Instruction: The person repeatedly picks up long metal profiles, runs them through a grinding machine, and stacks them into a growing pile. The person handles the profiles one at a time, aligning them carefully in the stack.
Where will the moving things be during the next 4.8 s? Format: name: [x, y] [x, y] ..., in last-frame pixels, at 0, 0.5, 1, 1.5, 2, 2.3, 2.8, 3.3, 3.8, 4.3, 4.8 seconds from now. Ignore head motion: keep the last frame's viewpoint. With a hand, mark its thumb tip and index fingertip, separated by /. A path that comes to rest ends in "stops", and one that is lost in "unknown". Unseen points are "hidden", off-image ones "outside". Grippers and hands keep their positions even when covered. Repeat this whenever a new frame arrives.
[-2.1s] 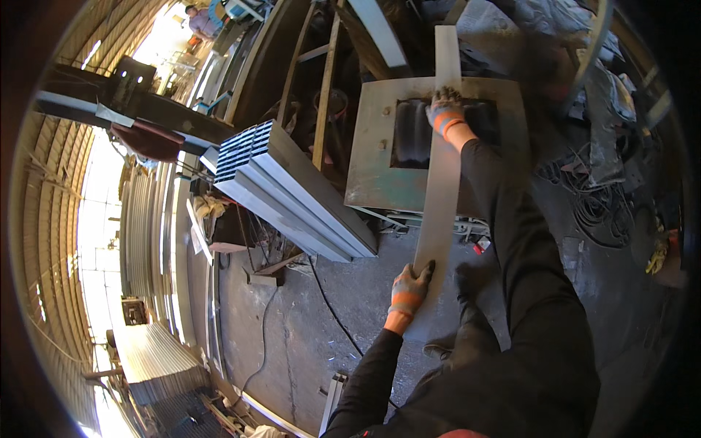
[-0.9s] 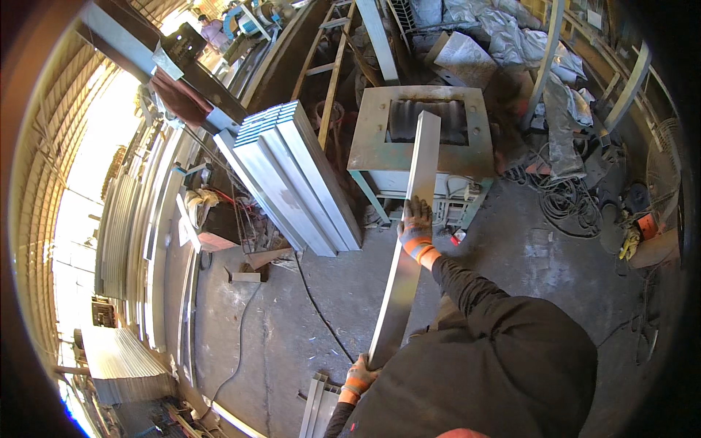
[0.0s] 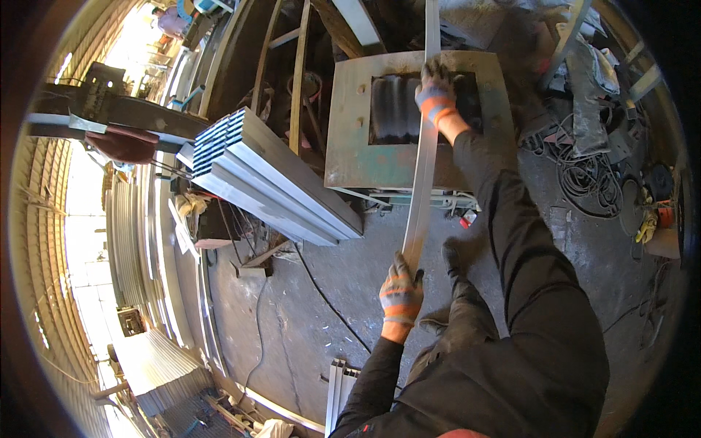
bundle of long rectangular metal profiles: [425, 159] [406, 267] [394, 323] [390, 336] [395, 344] [382, 343] [378, 332] [417, 283] [426, 145] [425, 145] [414, 262]
left hand: [420, 273]/[395, 251] [396, 376]/[375, 362] [378, 409]/[361, 396] [366, 404]/[368, 398] [373, 409]/[384, 405] [369, 417]/[383, 414] [374, 419]/[371, 410] [389, 384]/[380, 381] [407, 253]/[402, 259] [406, 242]/[406, 249] [389, 358]/[386, 358]
right hand: [418, 84]/[425, 63] [399, 201]/[412, 171] [385, 305]/[422, 274] [401, 328]/[402, 317] [409, 320]/[394, 317] [392, 317]/[381, 315] [393, 301]/[376, 304] [417, 255]/[441, 229] [401, 85]/[420, 65] [410, 82]/[421, 61] [402, 210]/[416, 179]

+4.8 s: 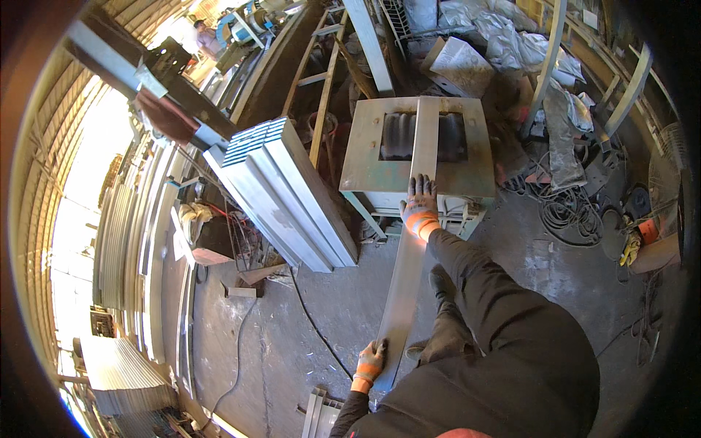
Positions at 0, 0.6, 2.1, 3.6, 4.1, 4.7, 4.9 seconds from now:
bundle of long rectangular metal profiles: [412, 243] [410, 252] [417, 216] [306, 284] [398, 233] [422, 159] [421, 162]
left hand: [385, 341]/[381, 346] [389, 389]/[373, 373] [394, 312]/[391, 314] [333, 405]/[317, 398] [377, 357]/[369, 364] [407, 216]/[401, 232] [401, 229]/[398, 243]
right hand: [403, 202]/[415, 177] [405, 225]/[411, 195] [402, 178]/[410, 158] [312, 218]/[295, 207] [395, 195]/[417, 172] [409, 107]/[415, 95] [411, 114]/[415, 103]

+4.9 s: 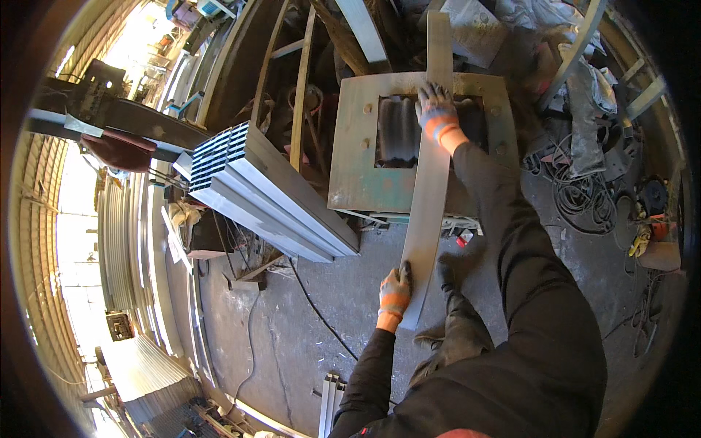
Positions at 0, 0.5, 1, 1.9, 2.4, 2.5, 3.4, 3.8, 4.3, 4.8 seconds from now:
bundle of long rectangular metal profiles: [432, 175] [419, 264] [418, 287] [436, 175] [429, 226] [423, 247] [411, 331] [285, 359] [239, 324] [266, 264]
left hand: [406, 265]/[402, 276] [390, 366]/[387, 367] [391, 403]/[380, 405] [429, 255]/[417, 260] [410, 329]/[405, 328] [403, 351]/[398, 348] [373, 436]/[365, 432] [289, 427]/[254, 417] [244, 351]/[216, 343] [267, 289]/[239, 273]
right hand: [415, 103]/[420, 86] [405, 228]/[411, 205] [400, 284]/[407, 258] [414, 96]/[419, 80] [412, 169]/[419, 149] [409, 201]/[417, 179] [414, 313]/[397, 303] [305, 388]/[298, 376] [283, 359]/[268, 335] [239, 289]/[240, 270]

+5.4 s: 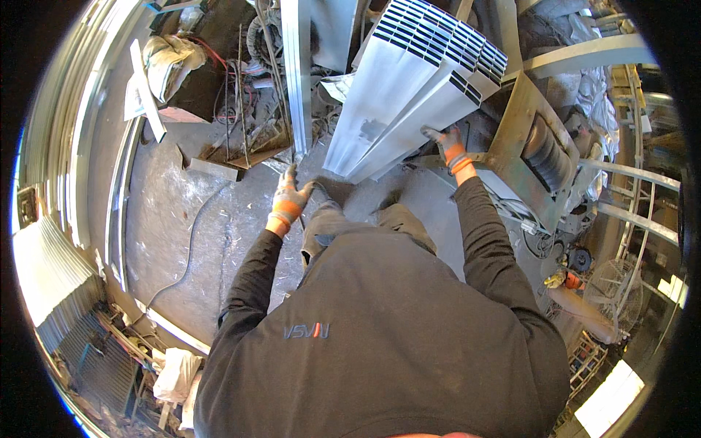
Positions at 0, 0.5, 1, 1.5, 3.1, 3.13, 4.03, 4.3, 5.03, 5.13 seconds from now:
bundle of long rectangular metal profiles: [422, 123] [414, 120] [410, 122] [406, 123] [412, 121] [412, 121] [412, 121] hidden hidden hidden
bundle of long rectangular metal profiles: [297, 77] [297, 77] [297, 77] [297, 77] [305, 74] [305, 73] [283, 133] [258, 173] [379, 159] [414, 186]
left hand: [313, 182]/[292, 163] [343, 163]/[327, 148] [365, 149]/[349, 134] [365, 76]/[348, 54] [316, 0]/outside outside [274, 138]/[258, 106] [275, 230]/[262, 206] [371, 329]/[350, 310] [368, 343]/[349, 328]
right hand: [420, 131]/[428, 119] [420, 117]/[426, 110] [411, 116]/[422, 110] [409, 118]/[412, 116] [414, 219]/[428, 209] [413, 227]/[426, 216] [405, 172]/[410, 159] [344, 191]/[339, 155] [490, 243]/[482, 237] [513, 235]/[506, 225]

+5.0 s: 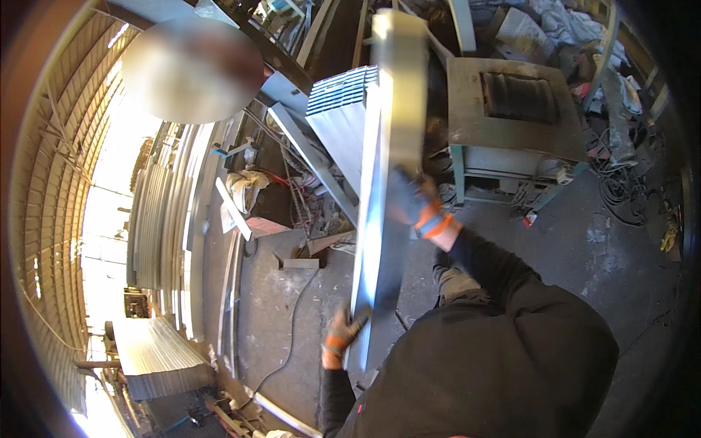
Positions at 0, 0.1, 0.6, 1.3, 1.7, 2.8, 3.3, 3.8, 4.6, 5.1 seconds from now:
bundle of long rectangular metal profiles: [389, 197] [436, 216] [501, 229] [524, 136] [530, 138] [528, 236] [531, 146] [534, 128] [531, 243] [520, 152]
left hand: [364, 314]/[344, 297] [389, 350]/[375, 339] [444, 369]/[429, 367] [518, 194]/[509, 207] [526, 189]/[519, 205] [496, 359]/[478, 365] [537, 260]/[515, 244] [538, 229]/[522, 218] [483, 372]/[477, 355] [509, 252]/[492, 261]
right hand: [402, 176]/[385, 174] [457, 166]/[441, 162] [514, 172]/[514, 176] [503, 81]/[508, 68] [511, 81]/[511, 69] [514, 220]/[526, 184] [514, 107]/[520, 91] [517, 92]/[518, 78] [522, 219]/[523, 193] [510, 120]/[510, 104]

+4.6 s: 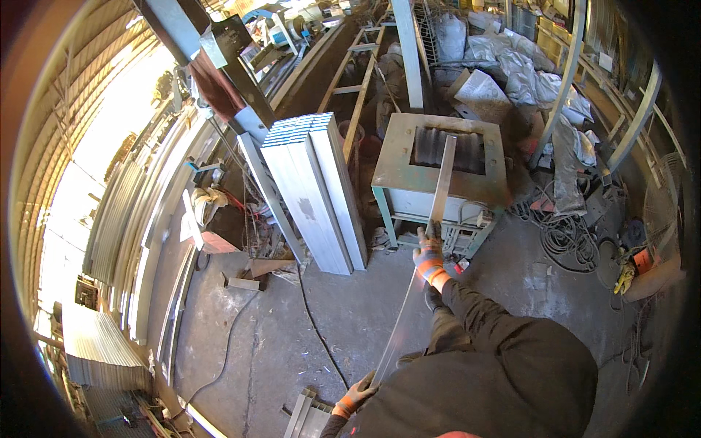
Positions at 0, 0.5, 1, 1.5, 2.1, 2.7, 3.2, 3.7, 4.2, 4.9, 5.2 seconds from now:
bundle of long rectangular metal profiles: [424, 268] [425, 192] [446, 165] [429, 237] [428, 239] [439, 153] [430, 215] [413, 276] [272, 310] [434, 228] [437, 198]
left hand: [377, 387]/[374, 371] [402, 275]/[389, 283] [431, 232]/[423, 233] [400, 324]/[392, 325] [396, 356]/[382, 344] [432, 225]/[419, 214] [406, 320]/[395, 309] [362, 396]/[352, 388] [211, 422]/[175, 428] [394, 345]/[380, 346] [412, 280]/[402, 285]
right hand: [418, 248]/[422, 225] [425, 164]/[429, 151] [440, 137]/[447, 125] [424, 204]/[434, 184] [420, 220]/[424, 196] [434, 129]/[438, 116] [428, 191]/[434, 173] [399, 277]/[401, 255] [293, 312]/[276, 300] [438, 195]/[448, 181] [432, 166]/[436, 155]

